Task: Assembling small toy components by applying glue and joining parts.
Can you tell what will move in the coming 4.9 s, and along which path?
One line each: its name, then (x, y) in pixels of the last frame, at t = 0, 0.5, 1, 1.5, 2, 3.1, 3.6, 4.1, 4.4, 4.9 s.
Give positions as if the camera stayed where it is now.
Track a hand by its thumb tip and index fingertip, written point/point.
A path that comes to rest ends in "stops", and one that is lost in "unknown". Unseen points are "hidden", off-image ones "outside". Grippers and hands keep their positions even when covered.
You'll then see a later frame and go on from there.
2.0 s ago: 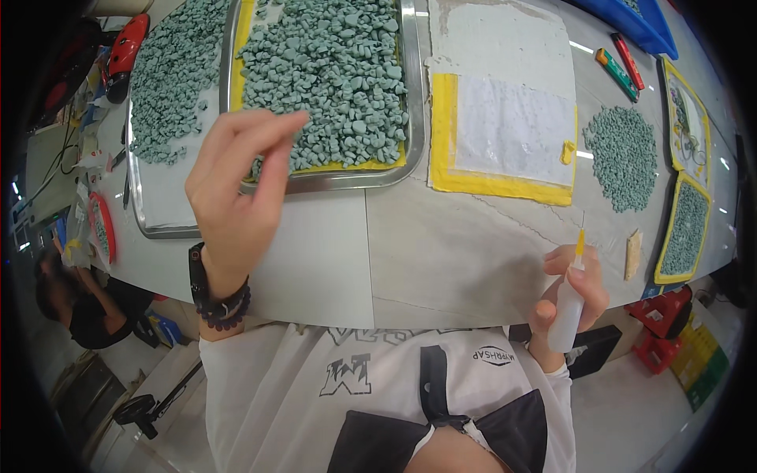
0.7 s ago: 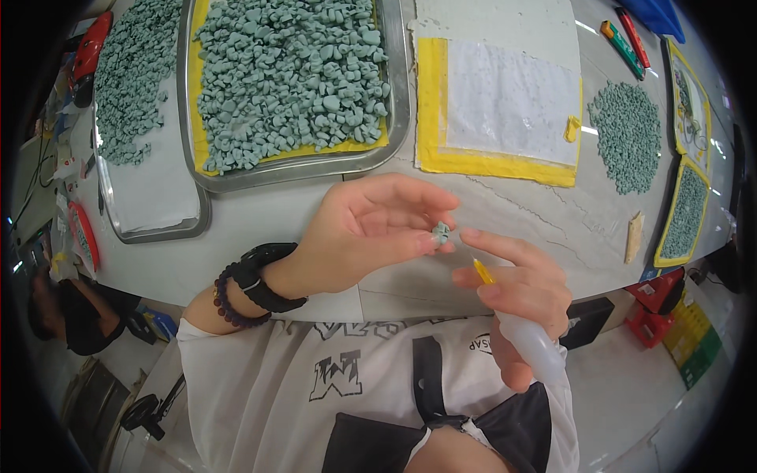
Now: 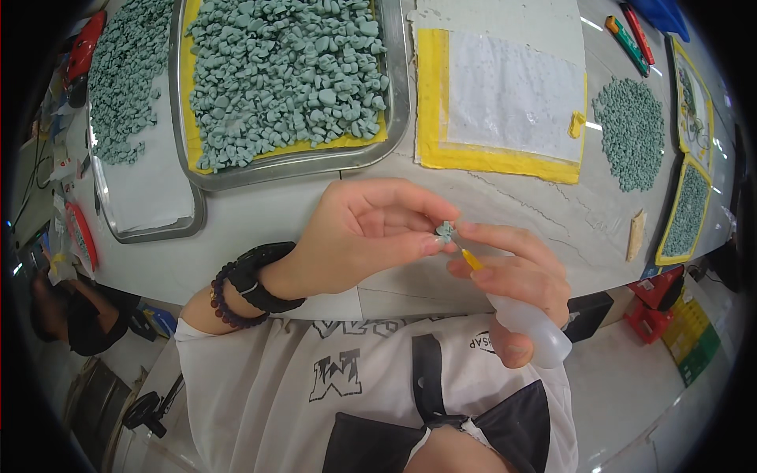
white glue bottle with yellow nozzle: (524, 319) (522, 317) (519, 315) (526, 317) (503, 268) (524, 248) stops
small gray-green toy piece: (445, 232) (447, 231) (447, 232) (444, 231) (436, 231) (439, 228) (443, 230) (442, 232) (446, 234) (450, 250)
left hand: (422, 251)/(448, 212) (423, 251)/(446, 215) (423, 251)/(446, 215) (422, 249)/(445, 213) (416, 245)/(436, 213) (421, 243)/(440, 210) (424, 249)/(449, 210) (425, 248)/(445, 216) (426, 248)/(450, 217) (429, 258)/(456, 232)
right hand: (516, 363)/(483, 273) (512, 361)/(483, 272) (507, 358)/(480, 265) (519, 356)/(489, 269) (482, 260)/(493, 222) (562, 233)/(573, 217) (472, 249)/(467, 233) (466, 246)/(460, 234) (474, 247)/(465, 239) (468, 272)/(473, 247)

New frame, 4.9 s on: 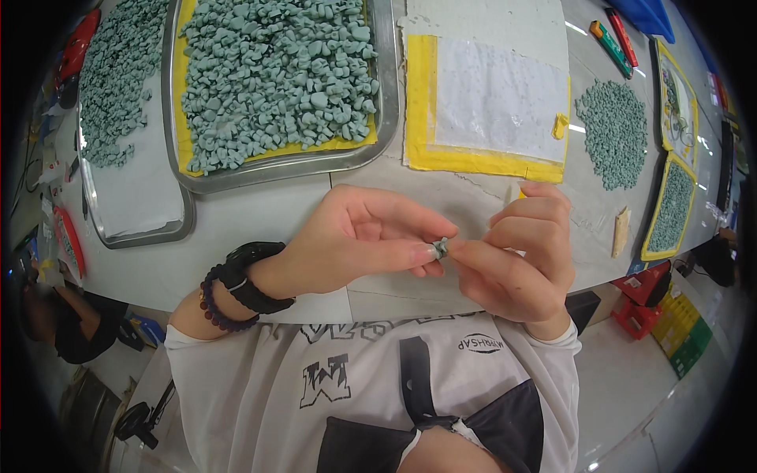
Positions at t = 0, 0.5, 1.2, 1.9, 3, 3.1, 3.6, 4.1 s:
small gray-green toy piece: (439, 248) (437, 248) (433, 239) (432, 241) (416, 229) (423, 239) (424, 245) (427, 236)
green lighter with orange top: (610, 48) (610, 48) (610, 48) (610, 48) (610, 48) (610, 48) (610, 48) (633, 39)
left hand: (419, 256)/(445, 231) (417, 256)/(444, 233) (414, 250)/(441, 228) (409, 252)/(433, 231) (395, 234)/(417, 226) (402, 241)/(424, 234) (403, 245)/(426, 237) (408, 236)/(430, 227)
right hand: (457, 270)/(462, 244) (455, 268)/(460, 245) (455, 254)/(460, 238) (453, 248)/(454, 236) (507, 274)/(533, 234) (505, 272)/(527, 225) (492, 276)/(521, 205) (618, 47)/(626, 31)

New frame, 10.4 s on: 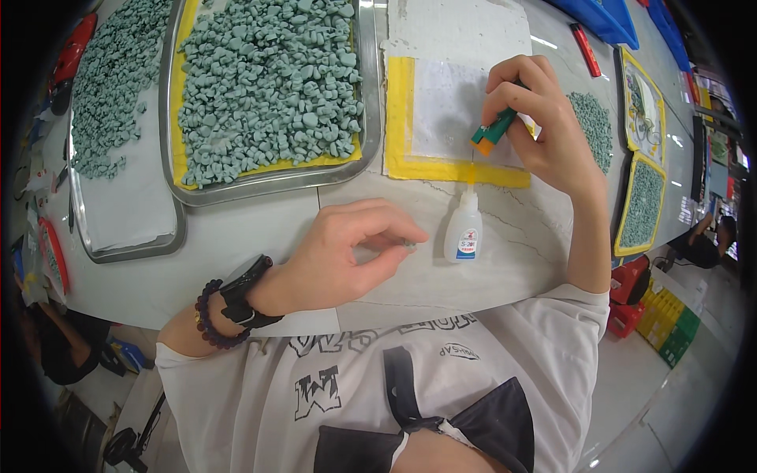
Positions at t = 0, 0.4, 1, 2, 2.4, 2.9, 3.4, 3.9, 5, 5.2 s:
white glue bottle with yellow nozzle: (464, 228) (464, 228) (464, 228) (464, 228) (464, 228) (462, 242) (520, 294) (509, 298) (500, 304) (487, 313)
small gray-green toy piece: (409, 244) (410, 244) hidden (405, 237) (262, 228) hidden hidden hidden hidden hidden
green lighter with orange top: (497, 128) (502, 127) (551, 87) (558, 47) stops
small gray-green toy piece: hidden hidden hidden hidden hidden hidden hidden outside (399, 216) (406, 225)
right hand: (524, 127)/(500, 122) (526, 129)/(501, 127) (561, 94)/(549, 81) (578, 41)/(577, 34) (631, 115)/(634, 83) (450, 276)/(460, 213) (457, 316)/(516, 263) (447, 297)/(487, 274) (471, 361)/(477, 273) (475, 361)/(461, 278)

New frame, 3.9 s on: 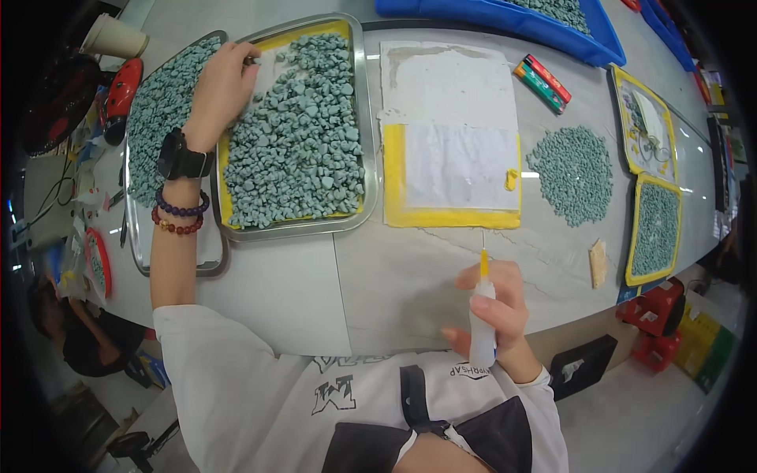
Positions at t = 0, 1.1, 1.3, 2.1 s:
white glue bottle with yellow nozzle: (483, 324) (460, 324) (449, 331) (446, 315)
small gray-green toy piece: (251, 60) (399, 257) (405, 264) (404, 273)
left hand: (253, 65)/(254, 52) (388, 272)/(406, 251) (391, 276)/(409, 251) (396, 287)/(414, 259)
right hand: (438, 325)/(463, 303) (443, 375)/(452, 301) (445, 375)/(441, 306) (442, 345)/(432, 294)

